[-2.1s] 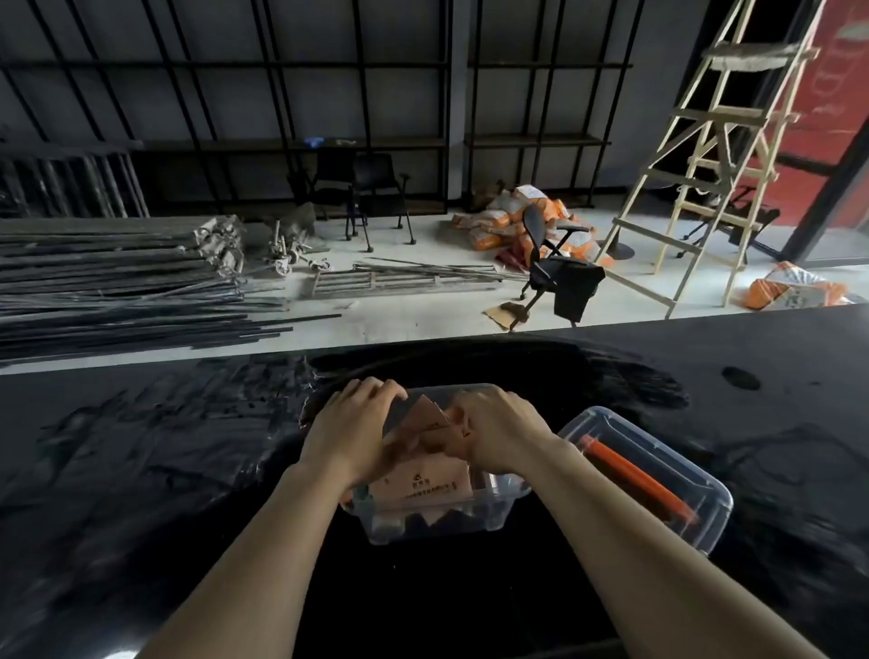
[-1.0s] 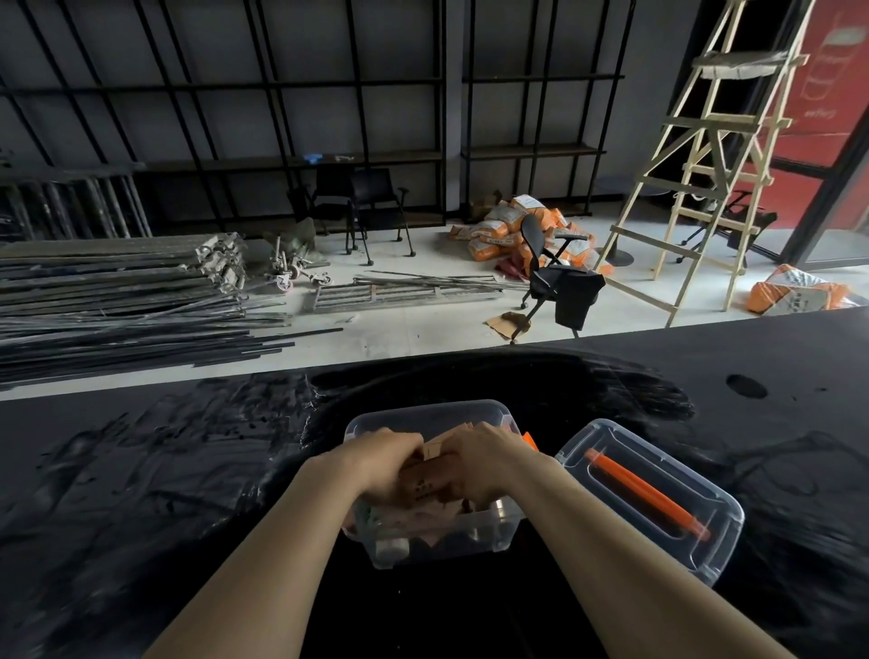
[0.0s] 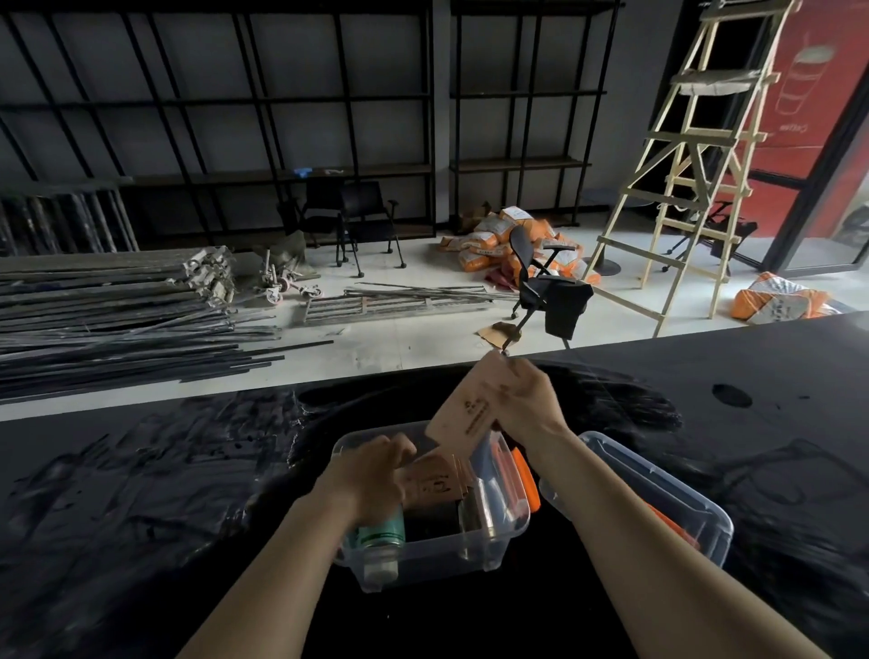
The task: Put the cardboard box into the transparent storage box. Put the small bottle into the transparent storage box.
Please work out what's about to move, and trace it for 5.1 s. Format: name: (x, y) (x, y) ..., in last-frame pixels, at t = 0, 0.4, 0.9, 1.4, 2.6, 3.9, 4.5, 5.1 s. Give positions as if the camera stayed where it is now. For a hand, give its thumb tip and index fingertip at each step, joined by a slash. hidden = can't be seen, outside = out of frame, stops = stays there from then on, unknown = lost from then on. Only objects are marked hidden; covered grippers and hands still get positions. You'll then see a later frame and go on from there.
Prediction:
flat brown printed cardboard box: (470, 405) (493, 401) (504, 405) (496, 389) (423, 403) (487, 423) (469, 498) (472, 516)
small dark glass jar: (474, 519) (474, 519) (474, 519) (474, 519) (474, 519) (471, 513) (425, 479) (430, 477)
left hand: (405, 479)/(412, 457) (425, 491)/(437, 446) (434, 463)/(477, 436) (461, 465)/(435, 448) (399, 347)/(417, 346) (458, 531)/(467, 493) (397, 466)/(421, 440) (390, 453)/(413, 425)
right hand: (483, 387)/(490, 374) (509, 390)/(512, 369) (514, 398)/(519, 379) (500, 379)/(519, 359) (419, 392)/(415, 391) (496, 397)/(495, 386) (446, 483)/(451, 451) (467, 466)/(462, 451)

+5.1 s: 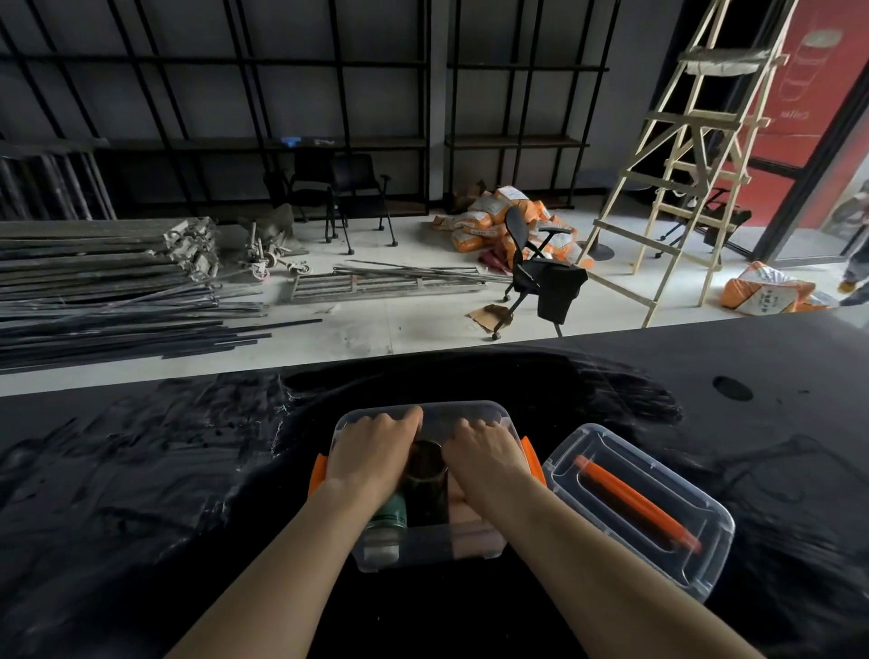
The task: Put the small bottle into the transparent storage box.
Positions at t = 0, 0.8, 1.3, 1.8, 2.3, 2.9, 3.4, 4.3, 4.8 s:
small green bottle with white cap: (384, 522) (384, 522) (387, 526) (408, 512) (411, 513) (408, 514) (408, 514) (372, 519) (372, 519)
small dark glass jar: (425, 473) (424, 468) (422, 460) (420, 456) (420, 457) (419, 460) (402, 472) (365, 460) (373, 463)
left hand: (381, 446)/(407, 416) (388, 458)/(407, 427) (385, 538)/(385, 508) (392, 513)/(414, 500) (406, 534)/(414, 487) (412, 478)/(435, 422) (384, 468)/(404, 438) (341, 434)/(337, 404) (360, 400)/(349, 377)
right hand: (464, 460)/(458, 444) (453, 433)/(440, 422) (442, 460)/(437, 458) (449, 453)/(440, 452) unknown

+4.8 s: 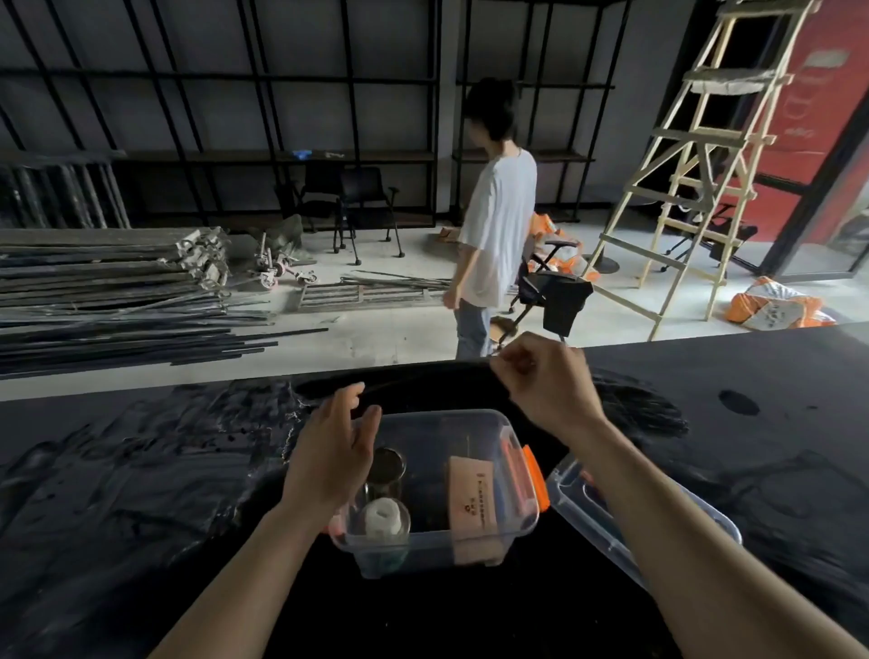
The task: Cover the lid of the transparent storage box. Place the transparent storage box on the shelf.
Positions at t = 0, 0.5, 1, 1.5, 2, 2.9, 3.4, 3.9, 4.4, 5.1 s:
transparent storage box with orange latches: (434, 495) (434, 495) (434, 495) (434, 495) (434, 495) (436, 513) (432, 510) (433, 512) (433, 510) (546, 446)
transparent lid with orange handle: (638, 514) (638, 514) (664, 520) (645, 389) (429, 433) (434, 474) (432, 474) (432, 473) (433, 472) (557, 404)
flat brown printed cardboard box: (472, 505) (472, 505) (472, 505) (472, 505) (472, 505) (472, 505) (472, 505) (472, 505) (472, 505) (590, 461)
small green bottle with white cap: (384, 527) (384, 527) (384, 527) (384, 527) (384, 527) (384, 527) (384, 527) (384, 527) (384, 527) (497, 455)
small dark glass jar: (384, 472) (384, 472) (384, 472) (384, 472) (384, 472) (384, 472) (384, 472) (384, 472) (384, 472) (498, 406)
left hand: (373, 408)/(362, 386) (643, 406)/(624, 381) (631, 497)/(583, 446) (602, 356)/(561, 327) (344, 389)/(324, 386) (358, 454)/(342, 465) (364, 465)/(338, 483) (356, 458)/(344, 483) (376, 459)/(360, 443) (509, 380)/(471, 369)
right hand: (495, 365)/(498, 367) (726, 499)/(758, 515) (725, 538)/(752, 576) (687, 413)/(689, 447) (504, 384)/(518, 435) (525, 462)/(528, 454) (514, 467)/(540, 459) (516, 449)/(519, 478) (485, 450)/(510, 438) (620, 400)/(637, 389)

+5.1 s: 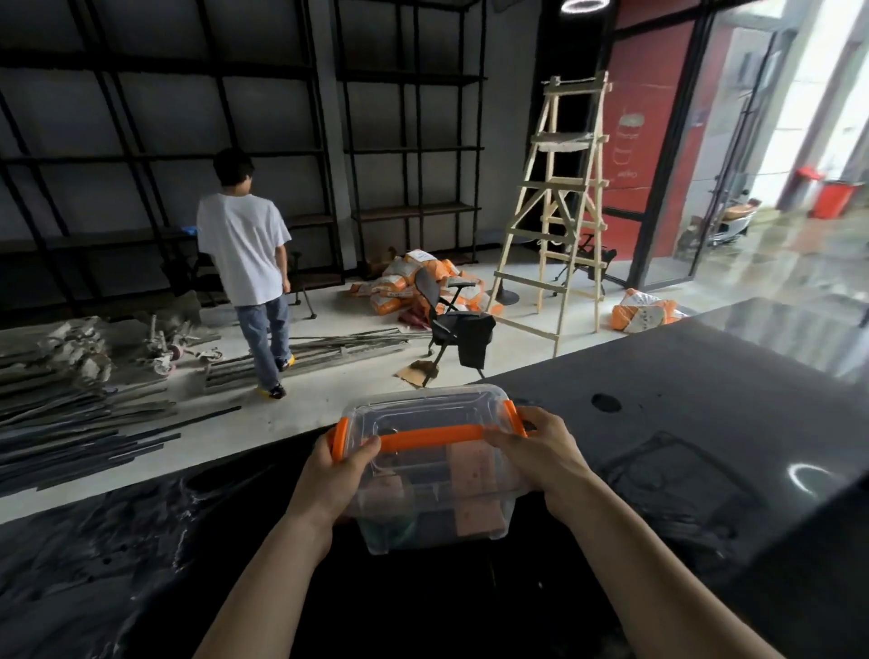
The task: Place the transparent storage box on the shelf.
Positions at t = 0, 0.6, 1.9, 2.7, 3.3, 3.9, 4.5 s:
transparent storage box with orange latches: (430, 482) outside hidden outside outside outside outside
transparent lid with orange handle: (429, 442) outside hidden outside outside outside outside
flat brown printed cardboard box: (475, 486) outside hidden outside outside outside outside
small green bottle with white cap: (388, 503) (844, 647) outside outside outside outside outside
small dark glass jar: (387, 455) outside hidden outside outside outside outside
left hand: (386, 430)/(358, 425) (868, 561)/(846, 541) unknown
right hand: (481, 427)/(500, 413) outside unknown

